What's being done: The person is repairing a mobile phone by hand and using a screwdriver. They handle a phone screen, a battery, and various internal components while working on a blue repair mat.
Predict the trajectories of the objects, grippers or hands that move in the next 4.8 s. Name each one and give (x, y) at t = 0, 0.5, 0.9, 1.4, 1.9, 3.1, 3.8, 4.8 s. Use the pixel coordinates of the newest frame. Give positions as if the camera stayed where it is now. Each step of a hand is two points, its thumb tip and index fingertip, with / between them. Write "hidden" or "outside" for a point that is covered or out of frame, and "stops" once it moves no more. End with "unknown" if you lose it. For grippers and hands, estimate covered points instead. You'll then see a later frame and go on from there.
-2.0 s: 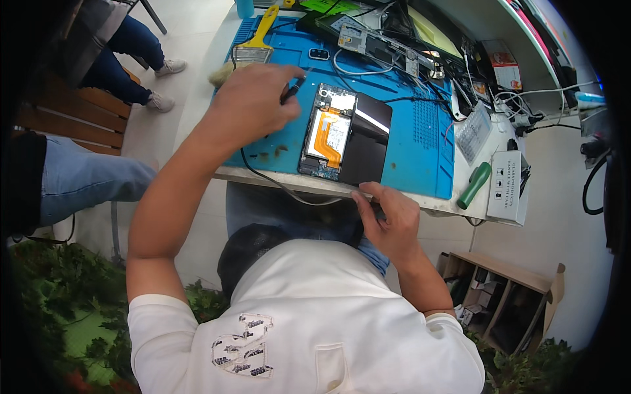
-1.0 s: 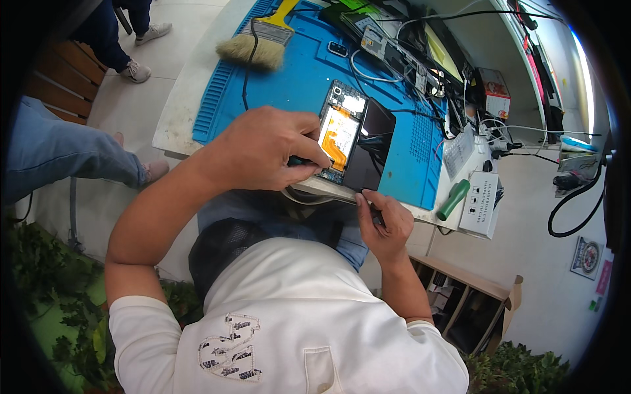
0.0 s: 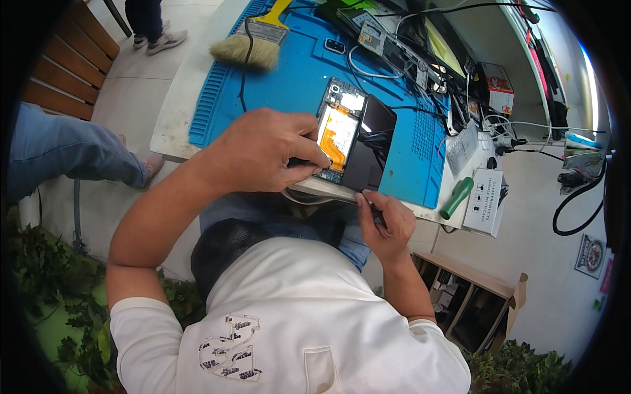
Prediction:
black and green precision screwdriver: (298, 162) (297, 161) (276, 79) stops
black charging cable: (315, 203) (316, 202) (311, 203) (321, 234) (305, 186) (312, 184) (313, 196) (313, 196)
left hand: (307, 169)/(323, 163) (306, 168)/(323, 159) (285, 85)/(293, 74) (308, 243)/(315, 227) (300, 191)/(290, 193) (313, 188)/(296, 200) (282, 118)/(259, 131) (304, 109)/(282, 116)
right hand: (359, 196)/(366, 195) (359, 196)/(366, 194) (361, 201)/(368, 198) (326, 232)/(330, 214) (368, 152)/(388, 117) (328, 159)/(343, 78) (400, 127)/(428, 96) (400, 138)/(399, 133)

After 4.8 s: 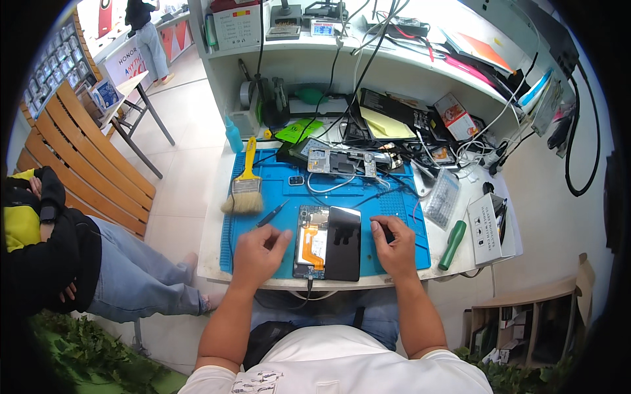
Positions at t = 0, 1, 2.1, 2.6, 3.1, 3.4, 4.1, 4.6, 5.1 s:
left hand: (290, 233)/(280, 241) (292, 235)/(282, 240) (293, 236)/(282, 241) (292, 237)/(282, 242) (293, 239)/(283, 243) (296, 243)/(288, 240) (303, 278)/(313, 271) stops
right hand: (373, 224)/(373, 221) (383, 234)/(380, 238) (384, 235)/(380, 240) (386, 236)/(380, 240) (385, 238)/(380, 241) (384, 236)/(379, 238) (368, 243)/(370, 239) stops

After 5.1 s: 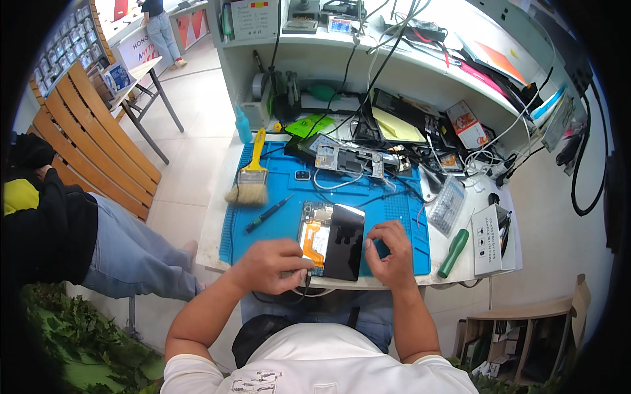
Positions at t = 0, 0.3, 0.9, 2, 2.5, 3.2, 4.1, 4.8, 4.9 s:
left hand: (302, 271)/(310, 266) (294, 249)/(302, 244) (298, 246)/(300, 242) (306, 245)/(307, 241) (316, 243)/(315, 240) (316, 244)/(312, 243) (310, 240)/(309, 237) stops
right hand: (370, 240)/(373, 236) (391, 236)/(382, 230) (332, 270)/(364, 206) (344, 240)/(363, 206) (358, 232)/(371, 205) (365, 216)/(377, 196) (358, 224)/(372, 198) unknown

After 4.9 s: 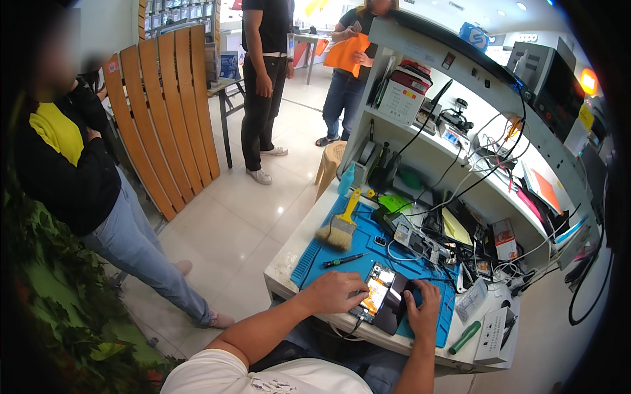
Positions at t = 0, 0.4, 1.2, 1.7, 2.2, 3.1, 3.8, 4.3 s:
right hand: (404, 294)/(415, 283) (389, 308)/(415, 283) (413, 295)/(415, 283) (408, 294)/(415, 282) stops

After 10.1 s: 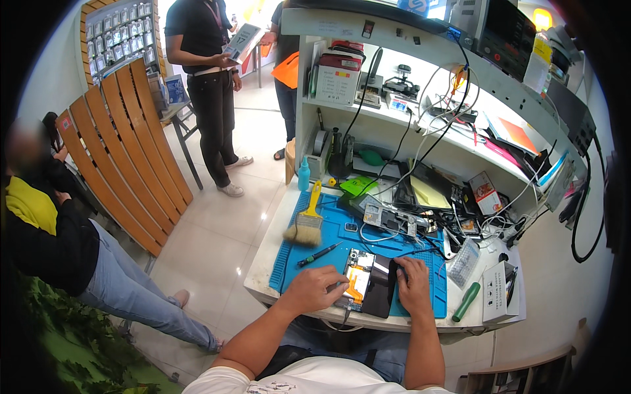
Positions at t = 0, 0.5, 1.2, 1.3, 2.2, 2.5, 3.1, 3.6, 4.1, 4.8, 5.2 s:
right hand: (399, 272)/(397, 261) (399, 272)/(397, 261) (398, 272)/(397, 260) (399, 272)/(397, 260) (398, 272)/(397, 261) (398, 273)/(396, 261) (398, 273)/(396, 261) (398, 273)/(396, 261) (397, 273)/(396, 261) (397, 273)/(396, 261) (382, 282)/(397, 261)

